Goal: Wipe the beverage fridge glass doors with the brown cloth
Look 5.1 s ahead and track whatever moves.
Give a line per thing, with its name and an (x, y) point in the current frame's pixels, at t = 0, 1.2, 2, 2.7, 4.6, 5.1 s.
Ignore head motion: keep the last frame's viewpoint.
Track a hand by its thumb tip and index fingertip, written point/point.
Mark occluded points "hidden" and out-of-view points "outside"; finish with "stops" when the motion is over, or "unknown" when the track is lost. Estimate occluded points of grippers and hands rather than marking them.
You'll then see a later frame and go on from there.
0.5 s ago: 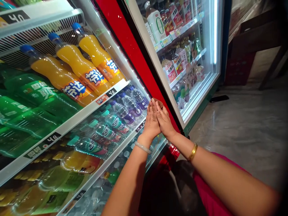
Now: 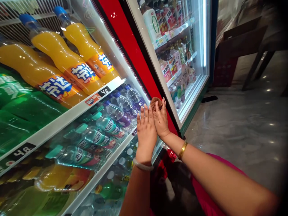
brown cloth: (157, 104) (155, 109) (150, 123) (156, 128) (126, 155) (120, 174)
left hand: (151, 120)/(150, 106) (149, 128)/(149, 113) (145, 141)/(144, 126) (142, 150)/(139, 136) (118, 185)/(109, 172) (114, 196)/(105, 183)
right hand: (154, 112)/(157, 100) (153, 115)/(156, 105) (147, 131)/(147, 118) (151, 131)/(154, 117) (128, 166)/(113, 162) (121, 180)/(107, 175)

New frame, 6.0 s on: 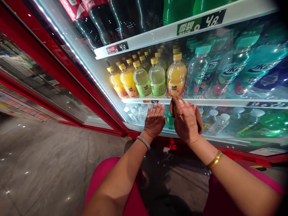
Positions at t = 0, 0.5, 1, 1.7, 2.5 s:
brown cloth: (185, 113) (170, 115) (158, 119) (150, 113) (145, 119)
left hand: (163, 118)/(163, 107) (158, 119)/(158, 108) (150, 117)/(149, 106) (138, 118)/(137, 106) (123, 121)/(122, 108)
right hand: (176, 118)/(172, 106) (164, 118)/(158, 109) (155, 121)/(149, 114) (147, 118)/(137, 111) (133, 121)/(120, 117)

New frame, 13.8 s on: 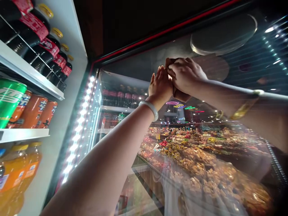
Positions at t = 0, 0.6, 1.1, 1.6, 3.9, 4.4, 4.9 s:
brown cloth: (179, 79) (188, 75) (170, 77) (150, 81) (102, 105) (101, 113) (100, 121)
red-framed glass fridge door: (178, 126) (177, 123) (172, 125) (166, 123) (147, 130) (151, 133) (148, 138)
left hand: (168, 80)/(167, 67) (151, 83)/(150, 72) (141, 88)/(140, 77) (132, 92)/(132, 82) (102, 115)/(102, 108) (99, 117)/(99, 107) (101, 129)/(104, 119)
right hand: (174, 73)/(172, 72) (176, 72)/(174, 70) (162, 76)/(161, 74) (143, 81)/(143, 79) (99, 108)/(102, 109) unknown

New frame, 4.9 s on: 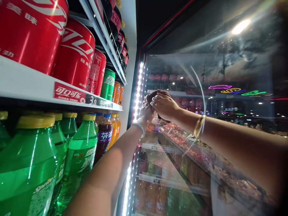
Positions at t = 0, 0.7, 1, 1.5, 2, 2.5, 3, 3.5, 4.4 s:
brown cloth: (156, 100) (200, 86) (227, 93) (266, 95) (254, 100) outside outside hidden hidden
red-framed glass fridge door: (202, 120) (235, 116) (248, 121) (278, 131) (277, 144) outside outside outside outside
left hand: (154, 107)/(155, 99) (176, 107)/(174, 92) (186, 107)/(184, 90) (216, 112)/(217, 89) (218, 112)/(216, 91) (246, 109)/(253, 86) (281, 110)/outside outside unknown
right hand: (156, 107)/(153, 106) (191, 93)/(183, 90) (212, 96)/(200, 90) (246, 103)/(232, 89) (245, 107)/(234, 95) outside/(274, 97) outside outside unknown

